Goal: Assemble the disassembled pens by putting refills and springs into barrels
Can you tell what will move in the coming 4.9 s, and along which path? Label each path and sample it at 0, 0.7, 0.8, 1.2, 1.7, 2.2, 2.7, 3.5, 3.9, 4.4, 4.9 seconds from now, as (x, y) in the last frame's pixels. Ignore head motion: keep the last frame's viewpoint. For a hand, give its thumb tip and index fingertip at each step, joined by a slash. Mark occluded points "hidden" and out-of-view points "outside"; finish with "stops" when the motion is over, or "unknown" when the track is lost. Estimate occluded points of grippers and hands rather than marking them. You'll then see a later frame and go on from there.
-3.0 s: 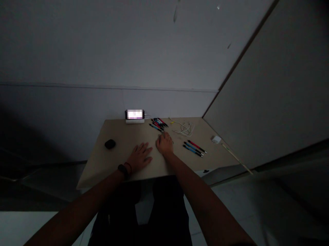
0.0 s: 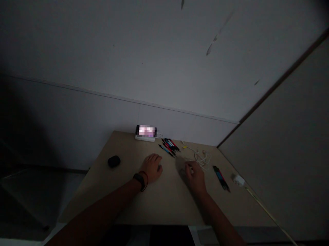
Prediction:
blue pen barrel: (166, 150) (163, 149) (150, 152) (157, 159) (158, 158) (156, 160) (157, 158) (156, 159) stops
left hand: (161, 167)/(163, 160) (158, 163)/(162, 154) (158, 164)/(164, 155) (157, 161)/(161, 157) (158, 160)/(160, 160) (158, 162)/(158, 159) (157, 159)/(156, 161) stops
right hand: (187, 166)/(185, 164) (168, 154)/(166, 154) (163, 157)/(160, 158) (163, 153)/(164, 158) (163, 152)/(164, 168) (162, 153)/(164, 166) (163, 152)/(164, 162) (162, 153)/(164, 161) (162, 152)/(164, 163) (163, 152)/(164, 158) (168, 154)/(167, 154)

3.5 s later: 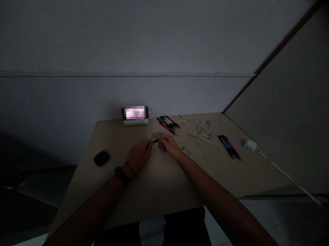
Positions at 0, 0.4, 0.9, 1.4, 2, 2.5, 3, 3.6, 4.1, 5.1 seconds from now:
right hand: (157, 136)/(161, 144) (157, 135)/(161, 146) (158, 135)/(161, 140) (164, 135)/(163, 135) (160, 133)/(157, 137) (157, 138)/(156, 139) (159, 136)/(158, 137) (159, 135)/(160, 137) (158, 135)/(159, 139) (157, 135)/(162, 145)

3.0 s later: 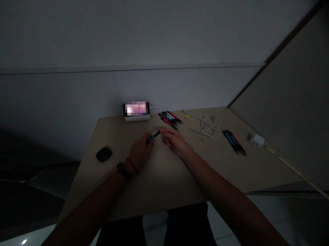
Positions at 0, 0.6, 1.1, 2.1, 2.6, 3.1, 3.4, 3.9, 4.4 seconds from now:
left hand: (154, 140)/(153, 138) (153, 139)/(154, 142) (154, 139)/(154, 141) (155, 139)/(154, 146) (158, 143)/(154, 142) (155, 140)/(156, 145) (159, 143)/(154, 139) (155, 140)/(155, 146) (158, 142)/(154, 140)
right hand: (160, 131)/(160, 132) (161, 131)/(162, 133) (159, 130)/(161, 135) (158, 130)/(164, 141) (156, 132)/(163, 143) stops

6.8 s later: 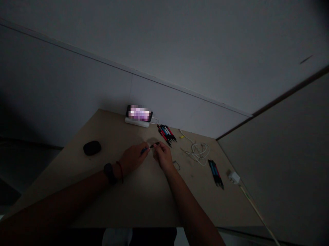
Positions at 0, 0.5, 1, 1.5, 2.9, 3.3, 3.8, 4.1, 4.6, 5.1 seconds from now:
blue pen barrel: (143, 151) (143, 151) (141, 146) (140, 145) (141, 146) (143, 149) stops
thin white pen refill: hidden (152, 145) (148, 141) (148, 139) (149, 141) (150, 145) (152, 144) (152, 145) (153, 144) (163, 140)
left hand: (150, 150)/(148, 152) (148, 149)/(147, 153) (147, 145)/(145, 150) (146, 143)/(144, 149) (148, 145)/(146, 151) (149, 148)/(147, 154) stops
right hand: (153, 144)/(155, 150) (161, 141)/(164, 146) (156, 144)/(157, 148) (152, 148)/(152, 150) (153, 145)/(154, 138) (153, 144)/(152, 147) (162, 141)/(161, 143) (154, 145)/(153, 146) (153, 145)/(150, 146) (169, 140)/(169, 141)

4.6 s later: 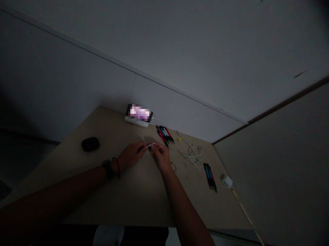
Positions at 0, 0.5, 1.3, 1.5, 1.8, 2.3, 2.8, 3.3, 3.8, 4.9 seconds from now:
blue pen barrel: (141, 148) (140, 149) (140, 145) (142, 146) (142, 146) (148, 145) (152, 146) (156, 147) (150, 148) (146, 150)
thin white pen refill: (152, 144) (162, 141) (156, 141) stops
left hand: (148, 148)/(145, 154) (148, 148)/(145, 154) (144, 142)/(144, 150) (139, 136)/(140, 141) (141, 135)/(139, 139) (148, 146)/(148, 149) (149, 150)/(148, 157) (147, 146)/(150, 147) (136, 148)/(145, 143) (140, 149)/(145, 146)
right hand: (152, 145)/(148, 146) (167, 141)/(167, 142) (158, 144)/(156, 146) (150, 147)/(147, 149) (143, 152)/(143, 150) (156, 143)/(156, 142) (161, 141)/(161, 140) (164, 140)/(164, 142) (156, 142)/(158, 141) (153, 145)/(152, 146)

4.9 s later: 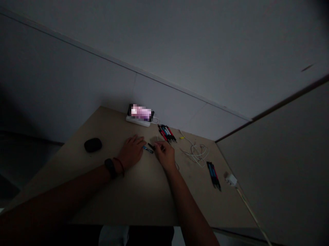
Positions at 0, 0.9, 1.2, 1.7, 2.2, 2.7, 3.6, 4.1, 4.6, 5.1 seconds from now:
red pen with black grip: (164, 135) (164, 135) (162, 133) (154, 139) (154, 138) (156, 140) stops
left hand: (142, 149)/(148, 145) (145, 149)/(147, 146) (146, 149)/(147, 143) (146, 140)/(146, 138) (147, 141)/(146, 140) (148, 142)/(145, 140) (148, 140)/(143, 145) (146, 139)/(141, 144) stops
right hand: (155, 145)/(154, 145) (170, 144)/(169, 143) (170, 140)/(168, 140) (163, 139)/(160, 141) (164, 138)/(160, 145) (165, 138)/(162, 150) stops

